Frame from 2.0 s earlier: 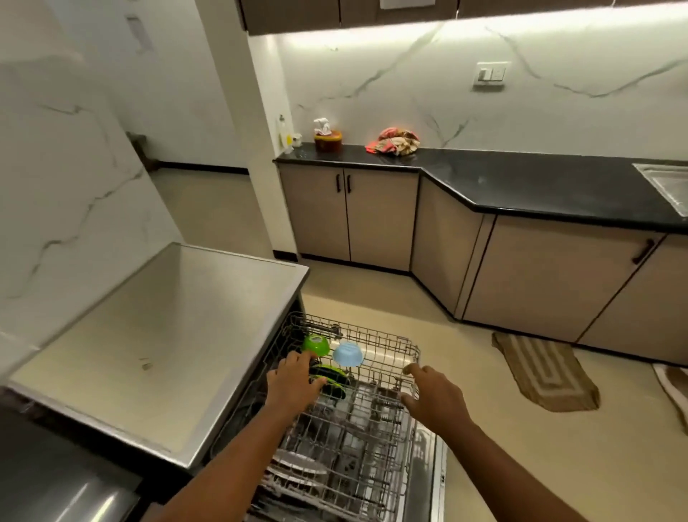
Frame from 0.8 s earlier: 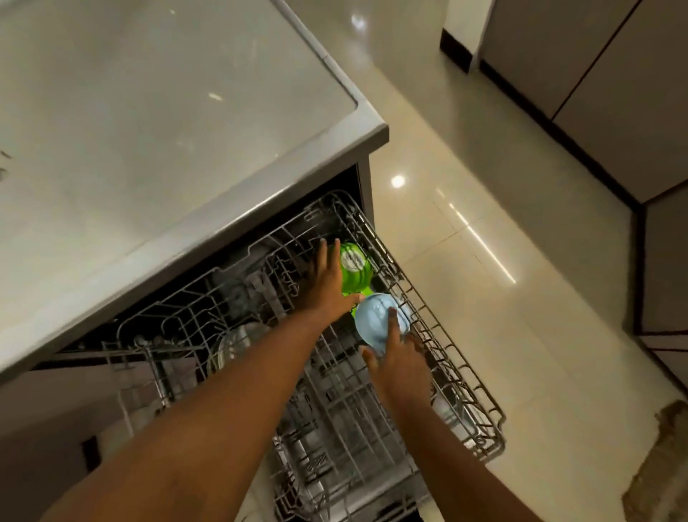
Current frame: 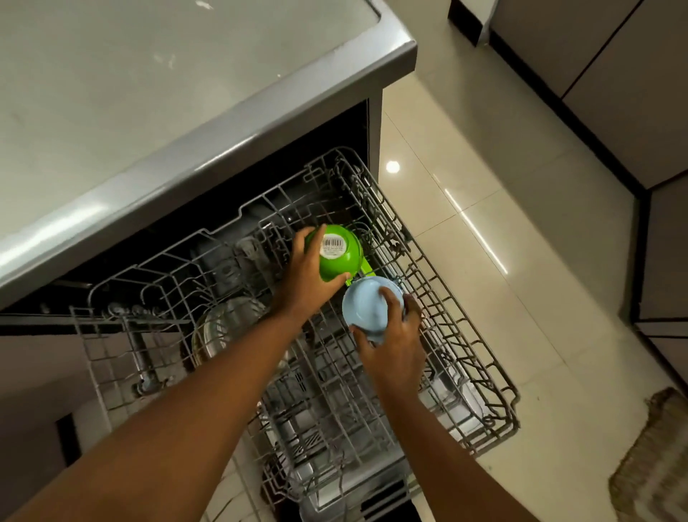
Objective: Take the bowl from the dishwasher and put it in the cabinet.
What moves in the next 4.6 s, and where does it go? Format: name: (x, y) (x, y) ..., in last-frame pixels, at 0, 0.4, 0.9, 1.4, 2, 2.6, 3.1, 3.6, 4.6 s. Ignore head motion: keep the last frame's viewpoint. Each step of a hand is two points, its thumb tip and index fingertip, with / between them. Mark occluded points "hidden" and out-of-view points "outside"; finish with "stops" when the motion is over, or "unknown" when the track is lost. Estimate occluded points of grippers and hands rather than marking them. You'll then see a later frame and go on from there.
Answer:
green plastic bowl: (338, 252) (288, 322) (211, 471) outside hidden hidden hidden hidden hidden
light blue bowl: (372, 305) (365, 333) (341, 421) outside hidden hidden hidden hidden hidden
left hand: (348, 275)/(323, 228) (301, 344)/(259, 299) (223, 516)/(176, 456) outside unknown
right hand: (350, 330)/(384, 290) (345, 361)/(394, 308) (314, 471)/(372, 395) outside unknown

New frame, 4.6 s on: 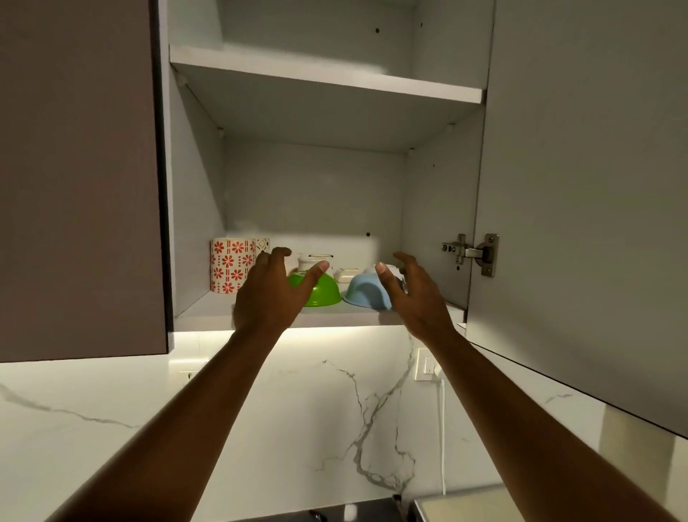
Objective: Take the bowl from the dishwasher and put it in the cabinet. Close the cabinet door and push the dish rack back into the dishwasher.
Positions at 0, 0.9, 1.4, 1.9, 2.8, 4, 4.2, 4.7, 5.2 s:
cabinet door with taped drawing: (586, 194) (586, 194) (586, 194) (586, 194) (623, 58) (378, 79) (365, 98) (367, 152) (366, 173)
left hand: (325, 263)/(289, 252) (407, 459)/(314, 367) unknown
right hand: (380, 266)/(393, 254) (559, 431)/(545, 372) outside unknown

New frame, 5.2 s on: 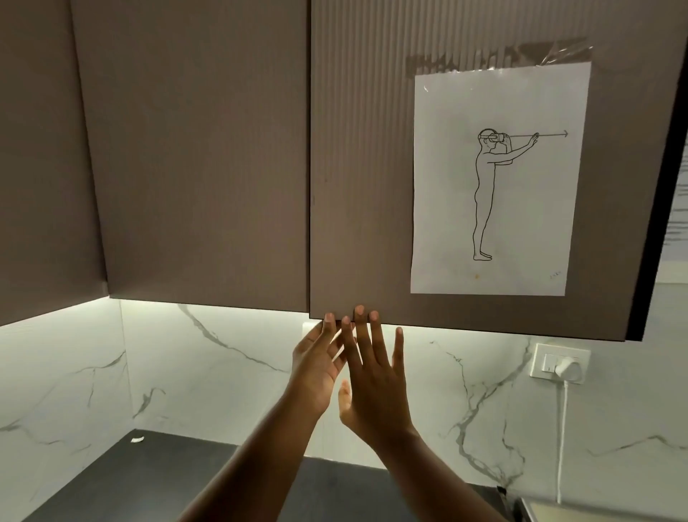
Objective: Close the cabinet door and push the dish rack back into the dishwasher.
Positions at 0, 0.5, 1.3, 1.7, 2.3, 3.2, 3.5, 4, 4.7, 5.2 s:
cabinet door with taped drawing: (489, 161) (493, 144) (493, 144) (493, 144) hidden hidden hidden hidden hidden hidden
left hand: (334, 319)/(341, 318) (336, 330)/(335, 327) outside outside unknown
right hand: (342, 382)/(348, 321) (343, 386)/(348, 325) outside outside unknown

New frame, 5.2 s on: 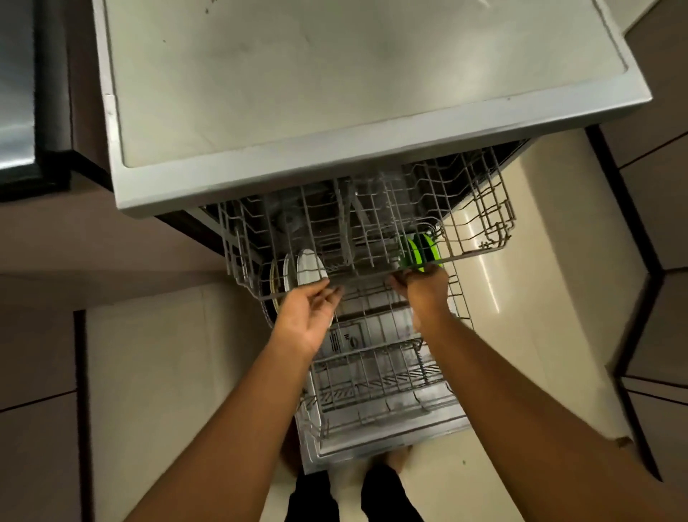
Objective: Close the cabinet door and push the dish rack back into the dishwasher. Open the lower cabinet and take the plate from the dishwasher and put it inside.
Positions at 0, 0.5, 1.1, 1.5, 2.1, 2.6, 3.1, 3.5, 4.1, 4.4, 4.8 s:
upper wire dish rack: (363, 215) (360, 192) stops
brown cabinet door with black handle: (97, 242) (97, 242) (97, 242) (97, 242) (97, 242) (97, 242) (97, 242) (97, 242) (109, 254) (109, 252) (96, 279)
left hand: (333, 289)/(332, 280) (319, 215)/(318, 204) (334, 266)/(315, 250) (329, 368)/(298, 333) outside outside outside outside outside outside outside
right hand: (406, 273)/(407, 265) (388, 224)/(385, 196) (374, 263)/(391, 243) (360, 364)/(380, 316) outside/(241, 479) outside outside outside outside outside outside

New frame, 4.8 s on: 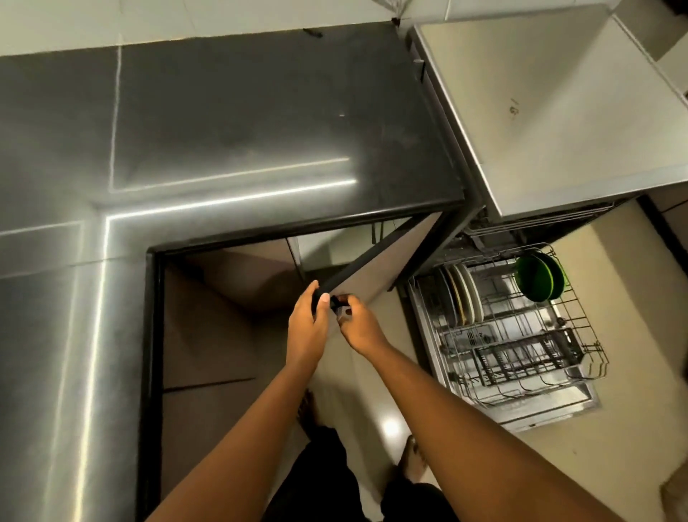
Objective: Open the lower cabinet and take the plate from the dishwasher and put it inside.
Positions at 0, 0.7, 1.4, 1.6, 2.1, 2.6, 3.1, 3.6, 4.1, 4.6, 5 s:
brown cabinet door with black handle: (376, 271) (432, 295) (454, 286) (454, 285) (456, 301) stops
left hand: (324, 296)/(314, 281) (466, 409)/(463, 363) (541, 396)/(530, 351) (544, 397)/(530, 354) (565, 478)/(543, 441) outside/(573, 503) (661, 497)/(635, 470) (622, 380)/(598, 356) (530, 316)/(510, 304) (488, 304)/(465, 297) (488, 311)/(480, 314)
right hand: (333, 312)/(335, 299) (469, 363)/(465, 352) (530, 348)/(520, 335) (536, 356)/(531, 335) (593, 455)/(585, 436) (672, 475)/(656, 458) outside outside/(677, 373) (596, 337)/(587, 335) (563, 350)/(559, 345) (559, 343)/(553, 340)

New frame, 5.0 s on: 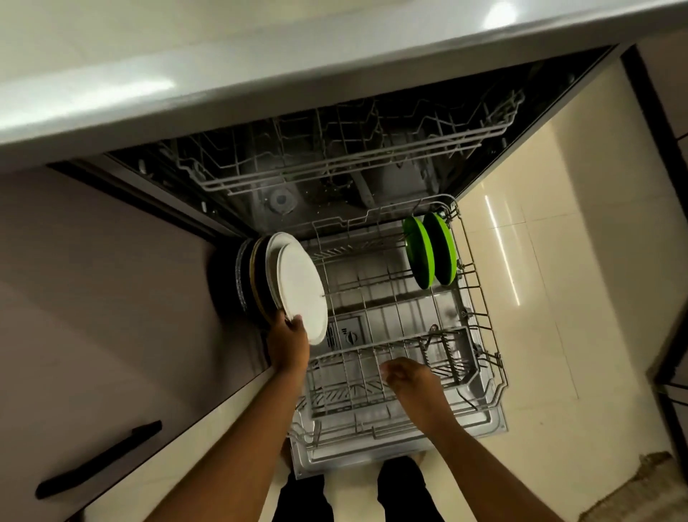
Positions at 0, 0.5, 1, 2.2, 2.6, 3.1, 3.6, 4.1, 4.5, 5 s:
white plate: (302, 293) (313, 373) (289, 410) (330, 378) (330, 371) (316, 373) (292, 403) (286, 418) (310, 404) hidden
white plate: (275, 269) (275, 269) (287, 270) (331, 368) (331, 361) (318, 363) (296, 394) (291, 410) (314, 396) (318, 438)
tan speckled plate: (257, 278) (257, 278) (257, 278) (257, 278) (257, 278) (257, 278) (257, 278) (275, 272) (311, 294) (330, 364)
left hand: (297, 316)/(293, 317) (255, 402)/(267, 386) (234, 429)/(252, 418) (273, 398)/(294, 390) (270, 398)/(294, 386) (250, 377)/(281, 370) (229, 401)/(255, 397) (212, 409)/(244, 405) (219, 395)/(270, 390) (242, 380)/(301, 371)
right hand: (388, 378)/(379, 372) (379, 347)/(368, 343) (268, 311)/(285, 304) (324, 459)/(318, 444) (333, 442)/(326, 434) (319, 442)/(307, 431) (256, 300)/(266, 289) (275, 301)/(281, 301) (330, 335)/(326, 316) (330, 448)/(317, 439)

